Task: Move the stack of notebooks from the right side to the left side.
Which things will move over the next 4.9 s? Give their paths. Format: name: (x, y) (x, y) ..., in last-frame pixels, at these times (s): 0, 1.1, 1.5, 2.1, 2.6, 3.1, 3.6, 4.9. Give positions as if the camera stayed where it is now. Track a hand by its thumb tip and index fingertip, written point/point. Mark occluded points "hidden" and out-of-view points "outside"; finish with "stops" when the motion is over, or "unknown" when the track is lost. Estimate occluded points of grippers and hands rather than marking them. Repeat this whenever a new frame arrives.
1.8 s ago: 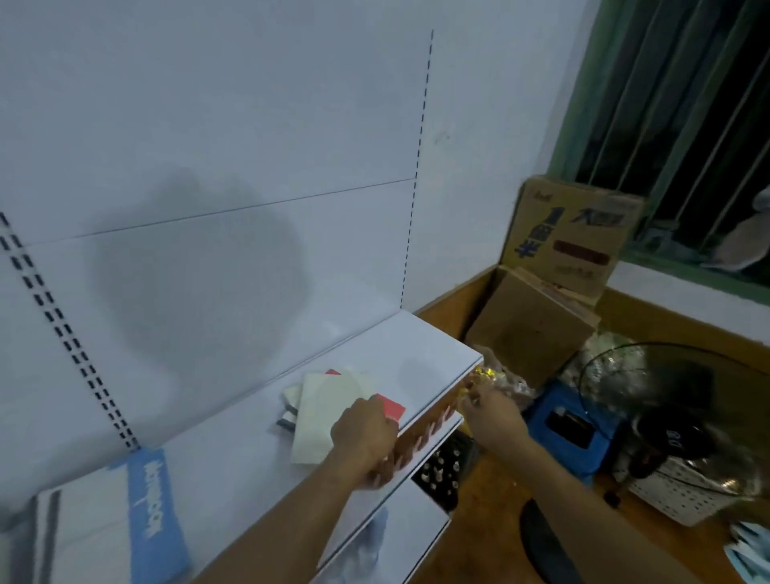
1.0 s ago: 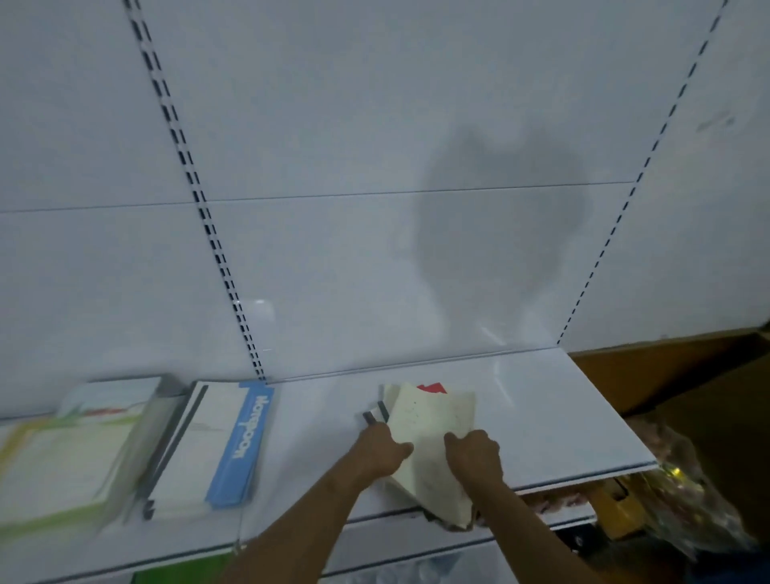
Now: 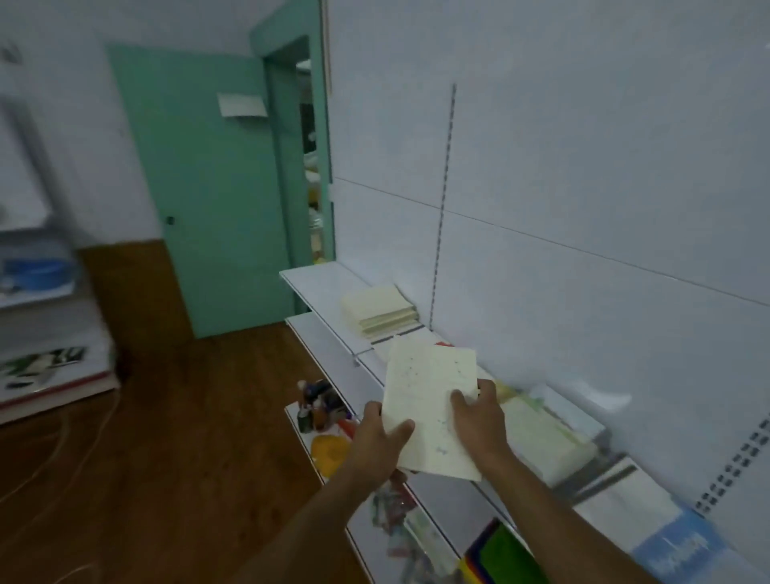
cream notebook bundle: (431, 406) (192, 292) (249, 260) (360, 290) (371, 303) stops
left hand: (409, 415)/(394, 408) (171, 291)/(164, 294) (229, 257)/(227, 259) (338, 280)/(342, 281) (351, 291)/(353, 285) (366, 296)/(375, 298) (349, 406)/(355, 413) unknown
right hand: (456, 391)/(471, 381) (204, 278)/(215, 276) (258, 253)/(271, 251) (362, 289)/(378, 290) (372, 300)/(391, 300) (385, 314)/(391, 319) (345, 475)/(336, 478) unknown

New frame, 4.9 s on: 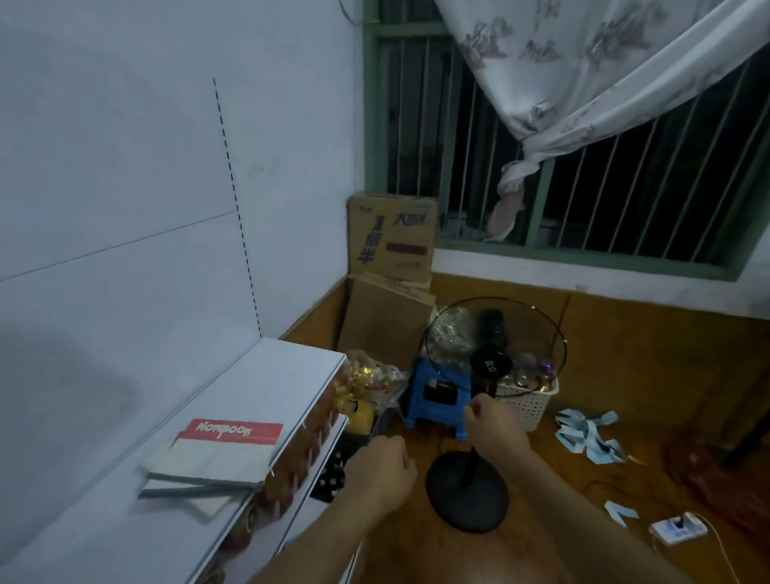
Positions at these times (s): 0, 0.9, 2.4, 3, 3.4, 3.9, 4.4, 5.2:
left hand: (412, 452)/(404, 462) (229, 458)/(227, 471) unknown
right hand: (465, 403)/(466, 409) (246, 422)/(255, 422) unknown

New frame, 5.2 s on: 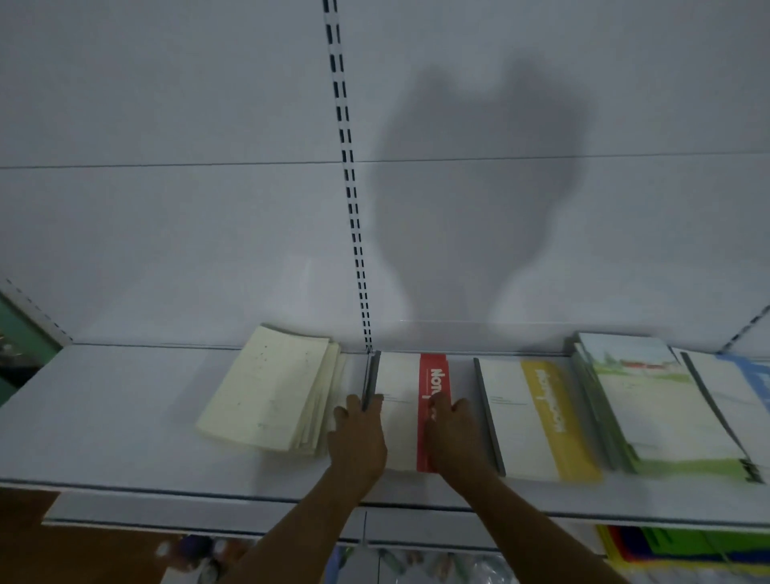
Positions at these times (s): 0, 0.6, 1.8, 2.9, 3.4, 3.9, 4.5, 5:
left hand: (372, 431)/(373, 400) (372, 413)/(369, 424) unknown
right hand: (424, 411)/(431, 395) (419, 439)/(432, 420) unknown

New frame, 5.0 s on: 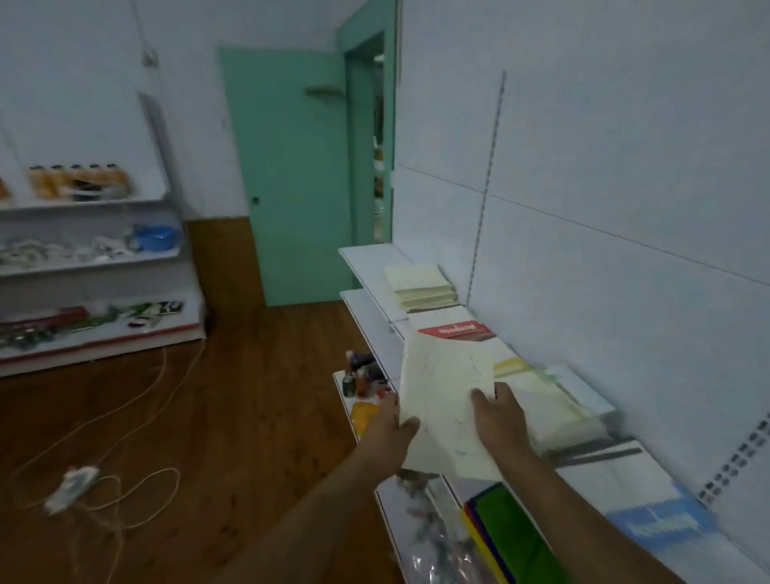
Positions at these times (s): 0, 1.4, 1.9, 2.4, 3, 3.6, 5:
cream notebook bundle: (448, 405) (217, 259) (261, 227) (378, 241) (421, 285) (421, 300) (401, 282)
thick stack of cream notebooks: (426, 297) (426, 297) (426, 297) (426, 297) (426, 297) (426, 297) (420, 259)
left hand: (419, 415)/(411, 395) (200, 255)/(194, 251) (242, 221)/(240, 218) (349, 226)/(352, 223) (395, 262)/(398, 262) (413, 264)/(416, 281) (383, 259)/(405, 249)
right hand: (475, 389)/(484, 388) (224, 243)/(230, 242) (262, 210)/(272, 209) (373, 224)/(383, 226) (412, 260)/(426, 266) (416, 272)/(433, 281) (387, 246)/(415, 253)

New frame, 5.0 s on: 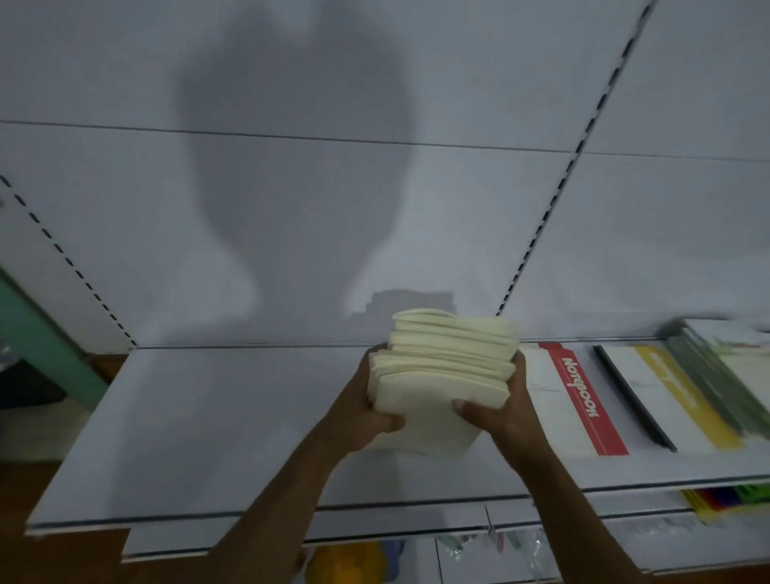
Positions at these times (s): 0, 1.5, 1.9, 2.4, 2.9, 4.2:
cream notebook bundle: (433, 409) (426, 426) (427, 425) (432, 418) (433, 427) (437, 410)
thick stack of cream notebooks: (448, 343) (435, 366) (435, 366) (441, 362) (441, 370) (443, 353)
left hand: (404, 422)/(393, 352) (403, 432)/(370, 340) (408, 429)/(379, 336) (416, 425)/(382, 333) (408, 438)/(388, 363) (417, 428)/(396, 373)
right hand: (455, 398)/(483, 347) (437, 413)/(454, 370) (437, 417)/(452, 374) (444, 408)/(450, 372) (451, 451)/(452, 422) (454, 438)/(453, 397)

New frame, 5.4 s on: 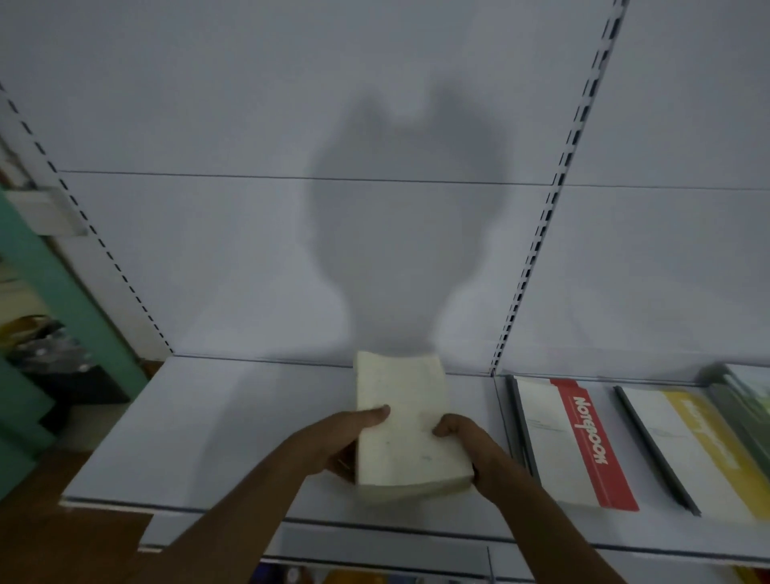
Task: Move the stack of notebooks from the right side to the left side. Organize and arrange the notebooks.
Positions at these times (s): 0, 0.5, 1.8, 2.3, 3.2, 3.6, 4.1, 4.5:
red-and-white notebook bundle: (571, 443) (571, 443) (566, 443) (567, 449) (584, 401) (583, 408) (586, 417) (587, 423)
cream notebook bundle: (409, 421) (396, 434) stops
thick stack of cream notebooks: (414, 490) (397, 504) (458, 439) stops
stack of red-and-white notebooks: hidden hidden hidden hidden (582, 367) (578, 373) (588, 376) (588, 384)
left hand: (396, 410)/(387, 438) (386, 421)/(360, 435) (556, 426)/(517, 408) (567, 435)/(540, 425) (580, 375)/(548, 367) (547, 347)/(552, 354) (543, 352)/(560, 349) (551, 373)/(562, 364)
right hand: (431, 438)/(427, 435) (412, 441)/(425, 448) (569, 421)/(588, 408) (570, 417)/(586, 418) (623, 381)/(594, 373) (619, 351)/(597, 363) (638, 365)/(619, 385) (637, 384)/(613, 393)

